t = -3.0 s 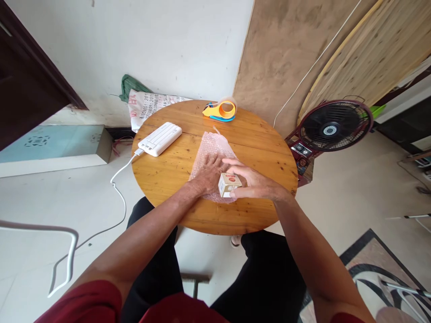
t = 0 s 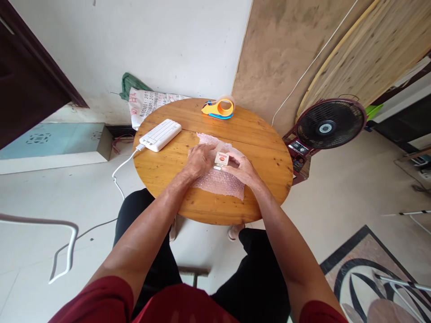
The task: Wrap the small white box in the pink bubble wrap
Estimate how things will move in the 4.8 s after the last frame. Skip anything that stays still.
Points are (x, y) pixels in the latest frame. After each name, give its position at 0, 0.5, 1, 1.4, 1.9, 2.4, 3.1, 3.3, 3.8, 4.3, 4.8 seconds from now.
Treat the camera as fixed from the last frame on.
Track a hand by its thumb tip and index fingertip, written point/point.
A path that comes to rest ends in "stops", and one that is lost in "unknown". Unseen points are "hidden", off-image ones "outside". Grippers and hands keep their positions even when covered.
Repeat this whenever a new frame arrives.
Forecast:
pink bubble wrap sheet: (218, 168) (220, 166) (220, 166) (220, 166) (220, 166) (217, 158) (218, 155) (220, 157) (222, 154) stops
left hand: (208, 161)/(215, 148) (218, 166)/(224, 147) (219, 167)/(225, 148) (218, 166)/(223, 160) (216, 167)/(221, 161) (226, 161)/(223, 146) (219, 167)/(220, 158) (218, 164)/(221, 160) (218, 163)/(221, 157) (222, 157)/(220, 154) (224, 157)/(219, 154)

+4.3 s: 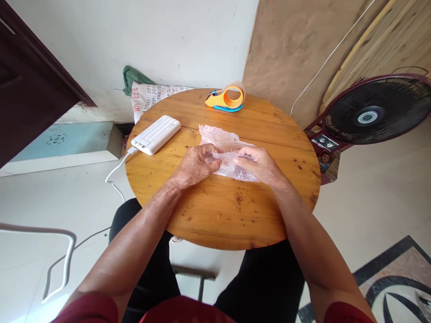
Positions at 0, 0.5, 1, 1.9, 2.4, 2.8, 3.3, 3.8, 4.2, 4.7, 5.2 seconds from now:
left hand: (225, 163)/(223, 158) (227, 163)/(222, 158) (225, 160)/(219, 162) (224, 159)/(221, 155) (226, 160)/(221, 154) (226, 160)/(222, 153) (215, 159)/(212, 150) (208, 159)/(199, 154) (207, 162)/(196, 158) (212, 161)/(208, 162) (220, 159)/(217, 161)
right hand: (234, 159)/(236, 163) (231, 163)/(236, 166) (230, 162)/(234, 166) (233, 160)/(238, 162) (238, 161)/(233, 154) (229, 166)/(228, 165) (226, 168)/(224, 168) stops

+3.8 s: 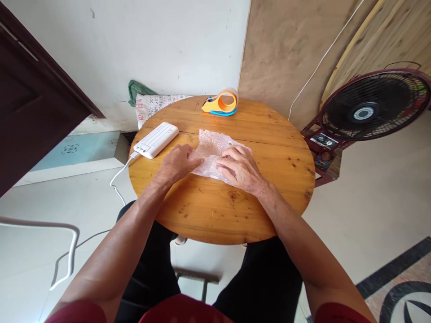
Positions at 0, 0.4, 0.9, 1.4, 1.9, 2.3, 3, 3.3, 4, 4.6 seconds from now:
pink bubble wrap sheet: (218, 156) (217, 156) (219, 157) (223, 154) (227, 155) (228, 157) (232, 161) (231, 161) (232, 159) (227, 159)
left hand: (204, 160)/(195, 156) (203, 162)/(193, 160) (207, 161)/(203, 163) (214, 159)/(211, 161) (218, 165)/(217, 166) (216, 167)/(219, 172) (219, 170)/(224, 167) (220, 172)/(228, 168) stops
right hand: (220, 167)/(216, 166) (220, 167)/(217, 168) (220, 167)/(217, 168) (219, 167)/(218, 168) (223, 168)/(217, 152) (222, 167)/(218, 153) (239, 162)/(230, 153) (237, 166)/(237, 165) (237, 169)/(251, 152) (233, 158)/(242, 151)

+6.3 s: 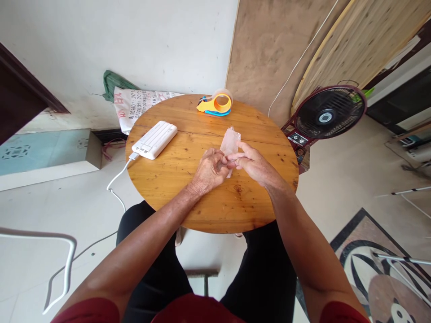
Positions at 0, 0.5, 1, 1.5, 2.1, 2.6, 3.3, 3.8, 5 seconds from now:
left hand: (226, 166)/(226, 167) (226, 166)/(226, 166) (229, 173)/(229, 174) (227, 174)/(228, 176) (229, 174)/(231, 174) stops
right hand: (238, 162)/(231, 144) (241, 161)/(244, 147) (236, 174)/(238, 156) (246, 143)/(242, 143) (239, 142)/(236, 136) (239, 140)/(239, 139) (244, 142)/(243, 143) (240, 142)/(238, 142) (238, 144)/(242, 135)

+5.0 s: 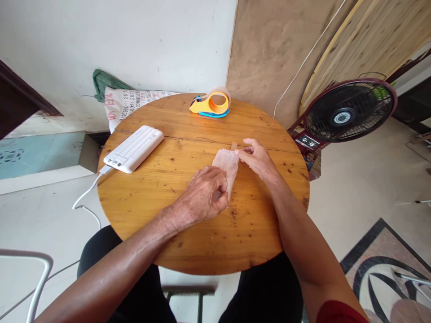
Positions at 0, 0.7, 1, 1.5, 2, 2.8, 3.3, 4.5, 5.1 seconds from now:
pink bubble wrap sheet: (226, 171) (224, 169) (224, 166) (224, 167) (224, 164) (223, 166) (221, 173) (222, 185) (222, 191)
left hand: (221, 193)/(222, 195) (223, 192)/(223, 195) (224, 191)/(225, 193) (224, 190)/(224, 193) (223, 189)/(223, 192) (222, 184)/(222, 184) (223, 183)/(222, 184) (217, 184)/(215, 183) (217, 189)/(216, 185)
right hand: (235, 153)/(241, 141) (227, 153)/(228, 142) (226, 151)/(229, 140) (225, 153)/(227, 145) (226, 149)/(230, 138) (225, 154)/(227, 137) (224, 162)/(226, 143) (226, 183)/(223, 165) (229, 190)/(224, 170)

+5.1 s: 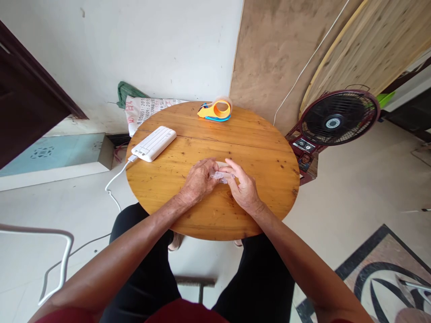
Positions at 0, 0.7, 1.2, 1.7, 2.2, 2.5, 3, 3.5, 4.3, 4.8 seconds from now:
pink bubble wrap sheet: (223, 176) (219, 178) (222, 170) (225, 169) (222, 168) stops
left hand: (219, 175)/(218, 172) (212, 181)/(225, 162) (225, 174)/(226, 170) (232, 169)/(237, 165) (230, 167)/(234, 160) (228, 169)/(233, 161) (225, 165)/(229, 157) (225, 163)/(227, 157) (229, 165)/(229, 158) (229, 165)/(228, 160)
right hand: (228, 175)/(224, 159) (229, 182)/(221, 167) (225, 177)/(226, 151) (231, 168)/(231, 150) (228, 166)/(233, 147) (234, 162)/(237, 146) (227, 145)/(227, 136) (226, 151)/(225, 144) (230, 148)/(230, 146) (229, 151)/(226, 146)

